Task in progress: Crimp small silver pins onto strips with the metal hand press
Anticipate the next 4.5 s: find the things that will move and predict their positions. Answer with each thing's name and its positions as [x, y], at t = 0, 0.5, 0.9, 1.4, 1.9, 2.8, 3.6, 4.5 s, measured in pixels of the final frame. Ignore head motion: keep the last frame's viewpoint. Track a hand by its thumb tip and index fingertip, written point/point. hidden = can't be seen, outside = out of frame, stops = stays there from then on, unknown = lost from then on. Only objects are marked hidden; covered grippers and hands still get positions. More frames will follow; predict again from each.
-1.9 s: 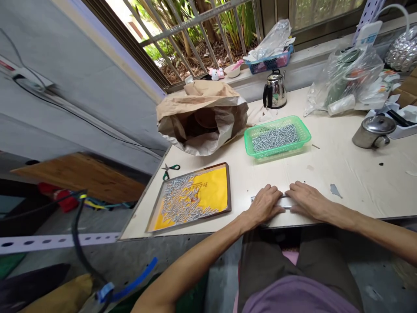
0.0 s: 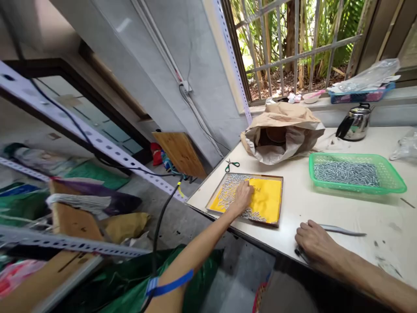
metal hand press pliers: [323, 243] [321, 247] [321, 247] [321, 247] [320, 247] [322, 249] [320, 248] [343, 244]
left hand: [251, 189]/[252, 193] [261, 191]/[260, 195] [271, 194]/[268, 196] [258, 196]/[257, 199] [302, 240]/[299, 244] [318, 260]/[300, 257] [317, 259]/[299, 257] [342, 249]/[335, 246]
right hand: [302, 232]/[300, 242] [332, 174]/[327, 172] [270, 198]/[268, 205] [262, 204]/[263, 204] [339, 265]/[337, 268] [347, 265]/[342, 271] [343, 268]/[335, 233] [349, 248]/[350, 251]

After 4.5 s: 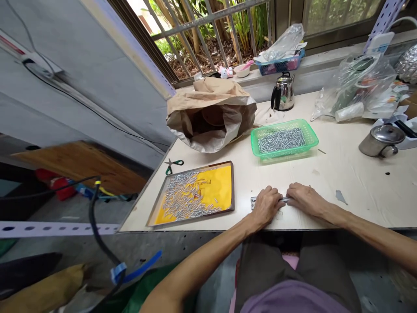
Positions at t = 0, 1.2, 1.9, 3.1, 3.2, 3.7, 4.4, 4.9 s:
metal hand press pliers: [284, 200] [272, 208] [272, 210] [272, 210] [273, 211] [272, 211] [271, 209] [279, 205]
left hand: [284, 204]/[281, 204] [303, 227]/[298, 211] [216, 200]/[217, 205] [265, 216]/[260, 223] [265, 215]/[260, 222] [264, 220]/[259, 226] [266, 219]/[256, 227] [279, 217]/[278, 200]
right hand: [289, 201]/[290, 203] [263, 215]/[264, 214] [280, 171]/[279, 171] [291, 210]/[287, 219] [291, 210]/[287, 218] [289, 211]/[286, 219] [287, 215]/[277, 186] [287, 213]/[284, 198]

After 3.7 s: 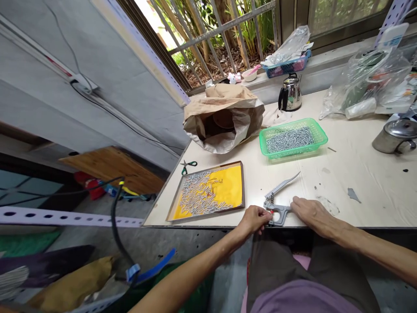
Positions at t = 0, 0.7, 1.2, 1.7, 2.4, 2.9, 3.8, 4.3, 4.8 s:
metal hand press pliers: [281, 207] [281, 206] [289, 201] [296, 203] [280, 204] [279, 203] [284, 200] [286, 206] [283, 199]
left hand: [275, 216]/[269, 222] [276, 215]/[266, 222] [289, 213]/[287, 196] [296, 208]/[292, 204] [319, 230]/[314, 213] [320, 236]/[319, 216] [216, 184]/[220, 184] [214, 181]/[218, 183] [242, 189]/[245, 190]
right hand: [299, 207]/[296, 215] [297, 212]/[286, 184] [297, 210]/[294, 195] [301, 205]/[302, 205] [296, 178]/[298, 181] [268, 206]/[271, 209] [270, 206]/[273, 209] [283, 193]/[278, 194] [278, 188]/[277, 192]

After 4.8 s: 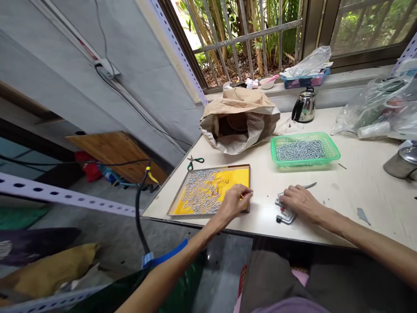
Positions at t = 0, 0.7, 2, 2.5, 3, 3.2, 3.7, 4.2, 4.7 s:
metal hand press pliers: [290, 210] [287, 210] [289, 212] [288, 216] [296, 215] [301, 212] [300, 210] [284, 214] [282, 216]
left hand: [250, 193]/[252, 195] [268, 212]/[267, 215] [280, 220]/[273, 224] [283, 227]/[272, 229] [294, 224]/[294, 206] [299, 226]/[302, 201] [300, 215]/[299, 210] [307, 229]/[308, 214] [321, 241]/[318, 228]
right hand: [286, 198]/[284, 202] [280, 211]/[277, 217] [304, 216]/[297, 221] [300, 226]/[290, 194] [302, 223]/[289, 195] [307, 226]/[299, 199] [305, 211]/[303, 212] [307, 208]/[302, 200] [286, 203]/[281, 203]

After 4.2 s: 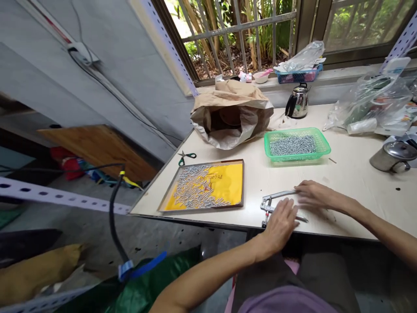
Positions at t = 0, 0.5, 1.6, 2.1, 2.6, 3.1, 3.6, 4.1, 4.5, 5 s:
metal hand press pliers: [276, 206] [274, 209] [274, 207] [279, 208] [279, 208] [278, 209] [279, 210] [279, 210] [278, 210] [292, 205]
left hand: [298, 220]/[298, 206] [310, 230]/[307, 218] [207, 177]/[207, 180] [258, 203]/[259, 205] [260, 210]/[261, 213] [267, 213]/[266, 217] [267, 219]/[264, 223] [266, 219]/[264, 222] [266, 217]/[262, 223] [291, 218]/[292, 194]
right hand: [298, 201]/[293, 193] [278, 196]/[274, 196] [291, 151]/[286, 146] [293, 212]/[291, 217] [296, 214]/[292, 220] [296, 214]/[290, 219] [296, 217]/[290, 220] [290, 219]/[285, 192] [293, 217]/[288, 194] [299, 220]/[293, 196]

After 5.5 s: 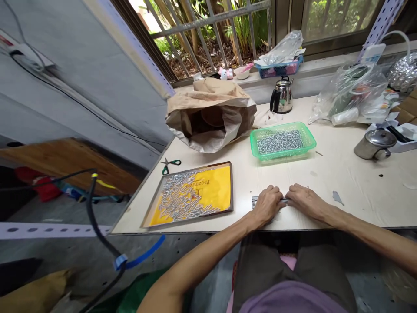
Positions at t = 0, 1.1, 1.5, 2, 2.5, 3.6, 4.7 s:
metal hand press pliers: [284, 200] [268, 208] [264, 210] [264, 210] [267, 207] [270, 210] [270, 210]
left hand: [284, 203]/[280, 201] [308, 250]/[304, 236] [201, 193]/[203, 195] [193, 197]/[201, 198] [247, 209]/[250, 209] [259, 219]/[255, 225] [260, 218]/[253, 226]
right hand: [288, 200]/[288, 203] [251, 210]/[252, 215] [270, 145]/[267, 145] [275, 180]/[273, 180] [283, 210]/[283, 214] [286, 211]/[285, 219] [287, 216]/[282, 193]

